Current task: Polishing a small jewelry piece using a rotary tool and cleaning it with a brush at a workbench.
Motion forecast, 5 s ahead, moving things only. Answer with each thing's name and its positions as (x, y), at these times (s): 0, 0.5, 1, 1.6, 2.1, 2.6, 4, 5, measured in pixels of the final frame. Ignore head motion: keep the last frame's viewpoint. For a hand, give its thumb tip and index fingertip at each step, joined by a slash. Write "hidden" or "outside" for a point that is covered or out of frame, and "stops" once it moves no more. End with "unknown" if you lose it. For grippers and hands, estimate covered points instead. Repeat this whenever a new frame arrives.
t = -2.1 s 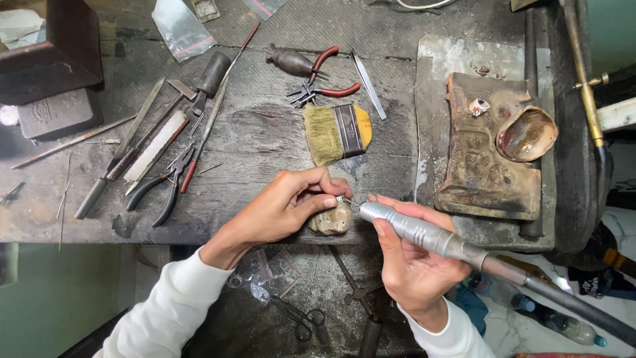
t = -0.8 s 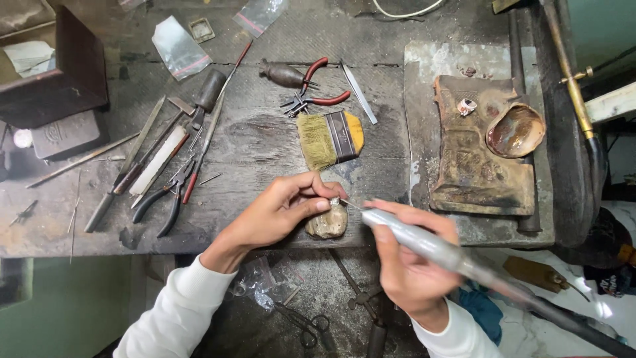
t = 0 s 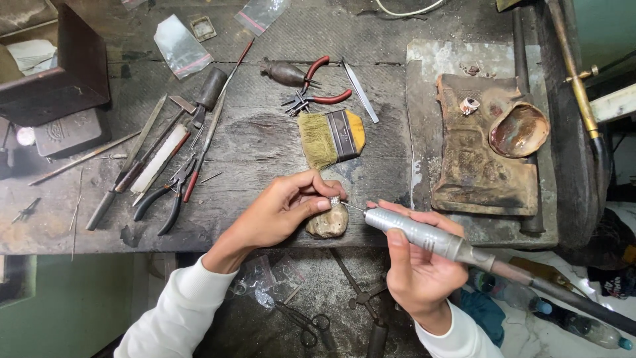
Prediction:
silver rotary tool handpiece: (421, 235) (417, 232) (412, 228) (412, 227) (423, 237) (426, 245) (485, 152) (485, 152)
small silver ring: (335, 201) (333, 201) (333, 202) (332, 202) (334, 201) (331, 199) (277, 275) (304, 318)
wide brush with yellow handle: (332, 138) (332, 138) (332, 138) (332, 138) (332, 138) (332, 138) (330, 138) (335, 184)
left hand: (328, 202)/(326, 202) (329, 201)/(324, 203) (329, 201)/(322, 205) (329, 201)/(321, 205) (328, 201)/(328, 202) (326, 201)/(327, 201) (292, 296)/(288, 261) (309, 329)/(318, 301)
right hand: (393, 230)/(412, 218) (387, 227)/(409, 215) (370, 219)/(385, 204) (363, 217)/(376, 201) (384, 221)/(399, 209) (388, 229)/(401, 217) (326, 144)/(359, 119) (369, 179)/(356, 200)

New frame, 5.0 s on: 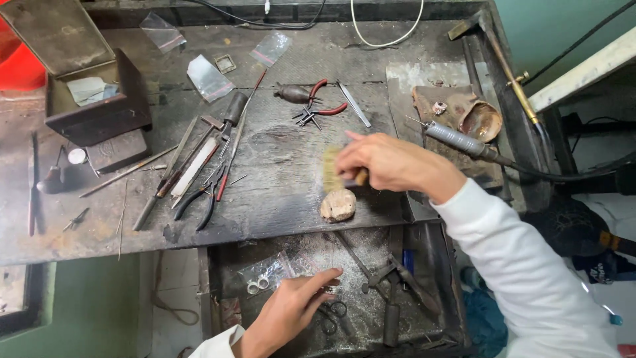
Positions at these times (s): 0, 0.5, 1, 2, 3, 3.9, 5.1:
small silver ring: (329, 287) (328, 284) (328, 285) (323, 281) (317, 277) (303, 278) (307, 261)
wide brush with yellow handle: (344, 171) (370, 241) (368, 122) (392, 218) (362, 214) (290, 189) (347, 253)
left hand: (334, 297)/(339, 271) (331, 292)/(337, 267) (332, 293)/(336, 270) (326, 289)/(331, 268) (320, 286)/(325, 264) (311, 284)/(317, 260) (308, 266)/(303, 256)
right hand: (370, 165)/(363, 179) (408, 246)/(365, 243) (391, 141)/(365, 120) (420, 237)/(400, 213) (389, 228)/(370, 208) (313, 213)/(274, 186) (366, 269)/(364, 245)

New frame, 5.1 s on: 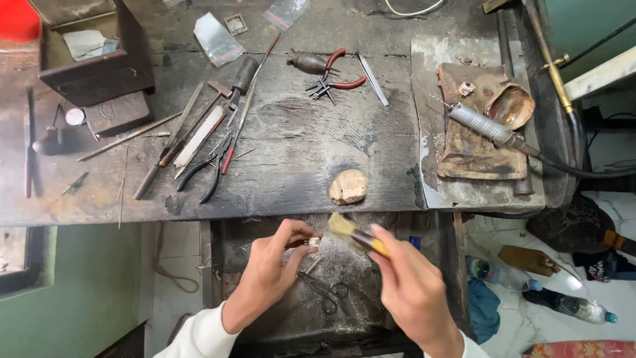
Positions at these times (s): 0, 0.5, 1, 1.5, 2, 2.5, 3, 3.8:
small silver ring: (313, 242) (317, 231) (310, 232) hidden hidden hidden (290, 248) (307, 173)
wide brush with yellow handle: (358, 237) (364, 226) (357, 230) (346, 230) (340, 264) (334, 265) (304, 116) (299, 97)
left hand: (314, 247)/(309, 237) (316, 241)/(314, 223) (306, 239)/(308, 219) (303, 244)/(304, 249) (311, 260)/(308, 251) (309, 267)/(299, 256) (298, 256)/(296, 238) (310, 179)/(308, 158)
right hand: (375, 254)/(375, 230) (398, 247)/(378, 228) (382, 244)/(373, 229) (358, 251)/(358, 225) (340, 270)/(346, 251) (336, 276)/(344, 258) (305, 125)/(313, 92) (474, 130)/(487, 113)

